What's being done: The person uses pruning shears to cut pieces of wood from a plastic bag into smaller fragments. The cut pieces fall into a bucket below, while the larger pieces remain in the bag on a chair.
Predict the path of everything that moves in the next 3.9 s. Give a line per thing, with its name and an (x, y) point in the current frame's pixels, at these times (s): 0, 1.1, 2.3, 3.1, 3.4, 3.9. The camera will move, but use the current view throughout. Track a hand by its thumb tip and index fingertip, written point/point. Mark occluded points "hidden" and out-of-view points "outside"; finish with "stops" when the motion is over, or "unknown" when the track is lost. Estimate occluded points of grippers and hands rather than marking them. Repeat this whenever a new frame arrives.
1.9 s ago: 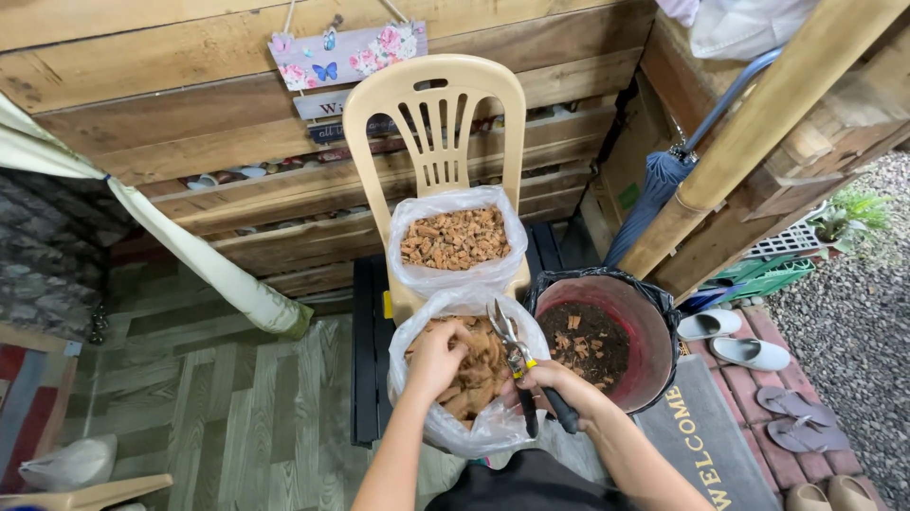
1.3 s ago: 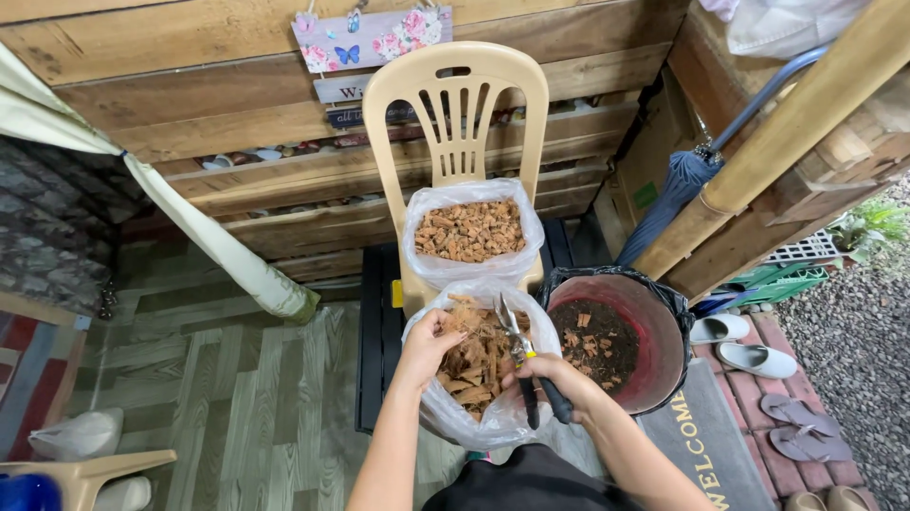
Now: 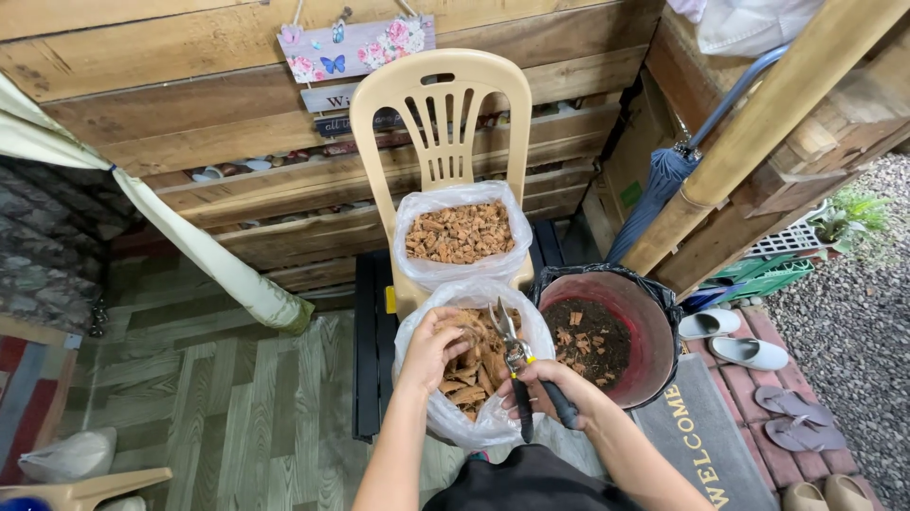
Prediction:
pruning shears: (519, 361) (527, 367) (518, 368) (511, 382) (526, 376) (495, 378)
fibrous husk scraps: hidden (472, 314) (465, 348) (468, 313) (456, 335) (466, 333)
left hand: (457, 327)/(458, 315) (456, 310)/(472, 304) (467, 336)/(470, 330) (467, 310)/(470, 310) (463, 337)/(460, 338) (471, 332)/(472, 331)
right hand: (527, 372)/(505, 376) (539, 372)/(510, 387) (523, 374)/(501, 388) (515, 389)/(496, 406) (530, 377)/(508, 394) (497, 365)/(485, 387)

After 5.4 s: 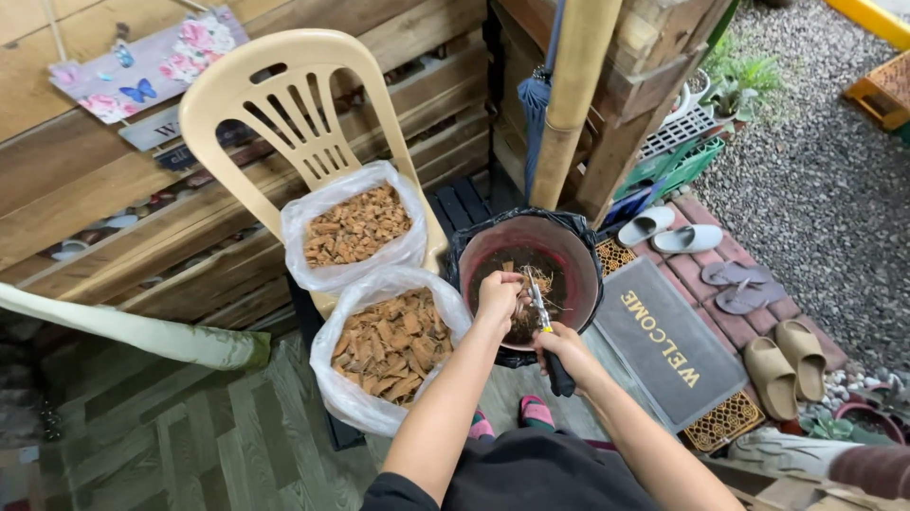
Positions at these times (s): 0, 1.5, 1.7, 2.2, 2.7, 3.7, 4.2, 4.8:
pruning shears: (545, 324) (567, 320) (563, 319) (561, 317) (559, 316) (558, 316) stops
left hand: (520, 283)/(521, 276) (515, 278)/(516, 283) (517, 282)/(520, 273) (523, 291)/(527, 281) (528, 286)/(523, 284) (514, 281)/(511, 283) (509, 285)/(504, 284) (515, 286)/(514, 284)
right hand: (536, 339)/(535, 337) (560, 332)/(556, 326) (561, 333)/(557, 333) (561, 333)/(550, 329) (553, 328)/(556, 334) (560, 337)/(548, 330) (543, 332)/(545, 340) (548, 333)/(551, 338)

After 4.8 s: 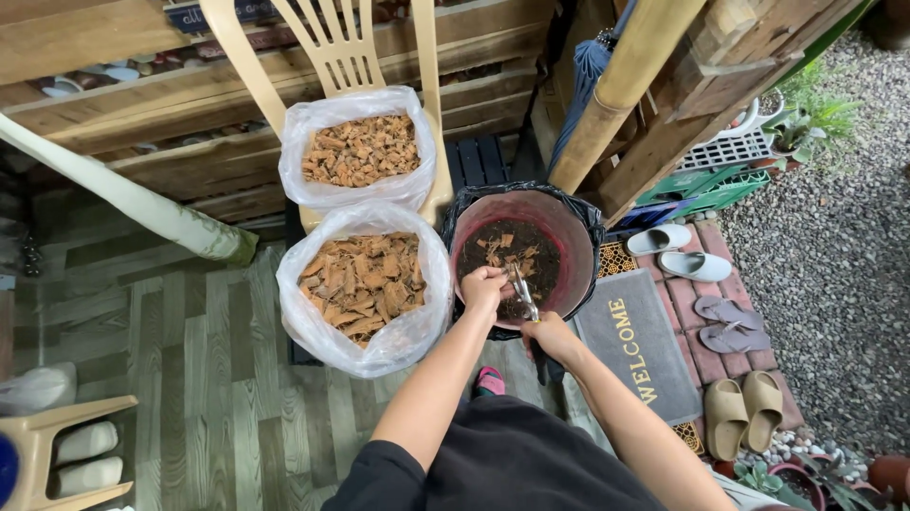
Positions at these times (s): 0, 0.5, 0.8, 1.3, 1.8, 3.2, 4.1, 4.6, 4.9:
pruning shears: (532, 312) (530, 316) (526, 314) (528, 315) (451, 290) (409, 285) (402, 274) (391, 244) (380, 217)
small brown wood chip: hidden hidden hidden hidden hidden hidden (367, 243) (351, 199) (352, 171)
left hand: (505, 274)/(505, 272) (502, 274)/(502, 275) (504, 280)/(504, 277) (514, 283)/(508, 270) (359, 273)/(363, 261) (367, 270)/(368, 263) (366, 249)/(368, 241) (348, 205)/(356, 202) (354, 173)/(356, 168)
right hand: (524, 330)/(526, 335) (521, 332)/(518, 333) (519, 328)/(521, 334) (528, 306)/(509, 325) (459, 302)/(431, 306) (409, 293)/(396, 311) (404, 282)/(389, 301) (388, 265)/(374, 275) (369, 236)/(371, 232)

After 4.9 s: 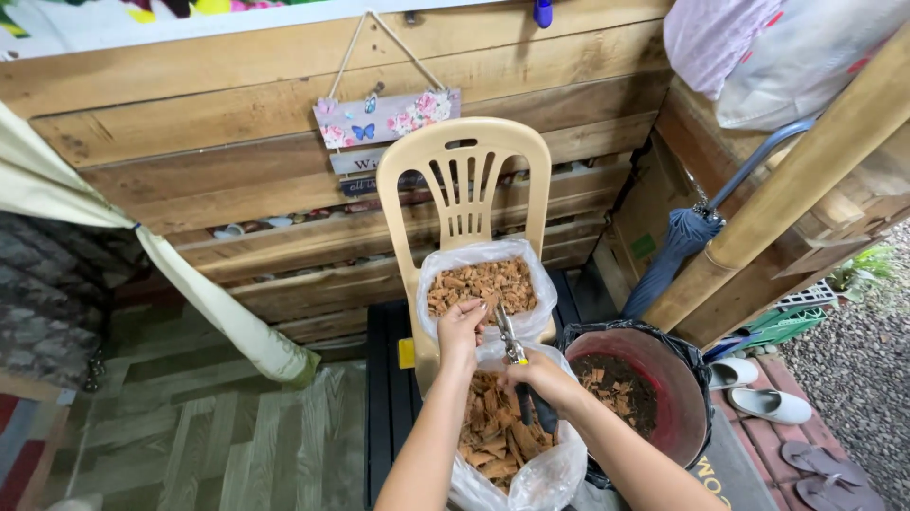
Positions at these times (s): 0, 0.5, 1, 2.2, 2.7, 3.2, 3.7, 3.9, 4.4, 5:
pruning shears: (516, 353) (508, 335) (511, 337) (509, 337) (510, 335) (509, 336) (509, 332) (508, 332) (508, 332) (529, 328)
left hand: (484, 308)/(483, 303) (487, 301)/(484, 297) (482, 298)/(480, 295) (472, 304)/(477, 291) (475, 299)/(477, 285) (479, 298)/(477, 288) (476, 295)/(476, 292) (474, 293)/(475, 291) (484, 294)/(484, 293) (476, 307)/(465, 286)
right hand: (509, 372)/(503, 366) (499, 351)/(500, 350) (500, 357)/(499, 348) (503, 350)/(495, 356) (503, 349)/(497, 357) (502, 348)/(502, 353) (501, 345)/(501, 345) (502, 343)/(499, 342) (501, 341)/(504, 348) (535, 332)/(512, 338)

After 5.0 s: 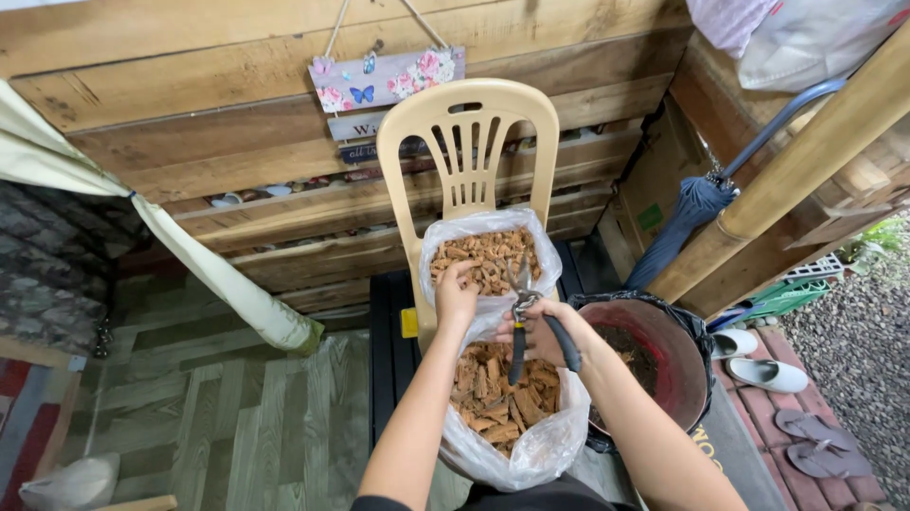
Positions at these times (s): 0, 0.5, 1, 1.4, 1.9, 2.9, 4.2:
pruning shears: (525, 307) (539, 326) (524, 324) (507, 319) (503, 312) (514, 293) (518, 292)
brown wood strip: hidden (494, 342) (470, 285) (478, 268) (477, 264) (484, 257) (479, 238)
left hand: (472, 285)/(461, 263) (491, 352)/(486, 347) (471, 290)/(467, 277) (471, 274)/(468, 266) (475, 267)/(475, 259) (479, 251)/(480, 252) (484, 237)/(486, 237)
right hand: (531, 311)/(507, 316) (541, 331)/(513, 339) (516, 341)/(499, 339) (498, 341)/(492, 340) (496, 330)/(496, 336) (505, 301)/(504, 309) (527, 319)/(514, 315)

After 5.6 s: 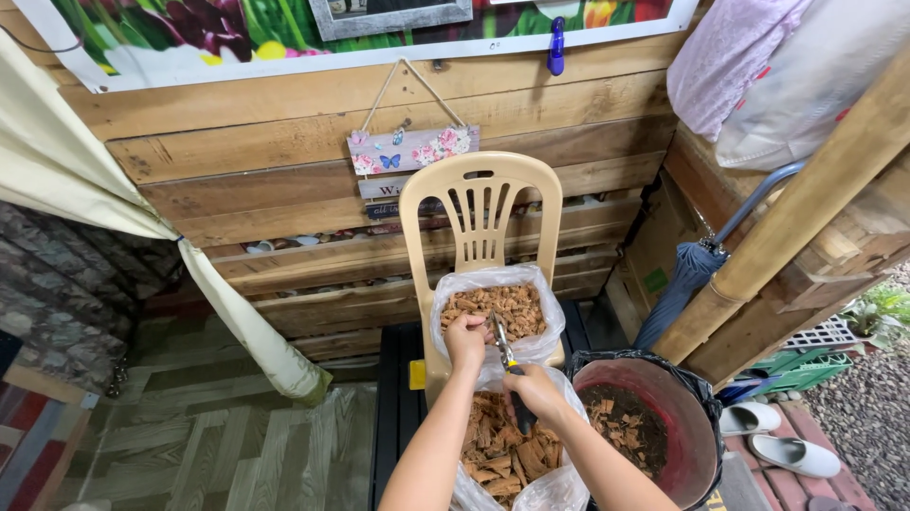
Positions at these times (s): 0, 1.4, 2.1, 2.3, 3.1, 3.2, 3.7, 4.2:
pruning shears: (512, 365) (508, 369) (501, 366) (503, 365) (551, 377) (546, 380) (545, 380) (532, 380)
brown wood chunk: hidden hidden hidden hidden hidden hidden (489, 398) (479, 320)
left hand: (485, 324)/(485, 320) (476, 318)/(476, 312) (475, 325)/(477, 321) (468, 328)/(469, 325) (498, 401)/(511, 392) (501, 404)/(515, 392) (491, 389)/(498, 392) (482, 328)/(483, 311)
right hand: (505, 383)/(507, 389) (501, 390)/(500, 388) (498, 386)/(499, 391) (506, 371)/(488, 387) (561, 394)/(536, 399) (555, 400)/(530, 402) (551, 402)/(531, 405) (531, 404)/(522, 403)

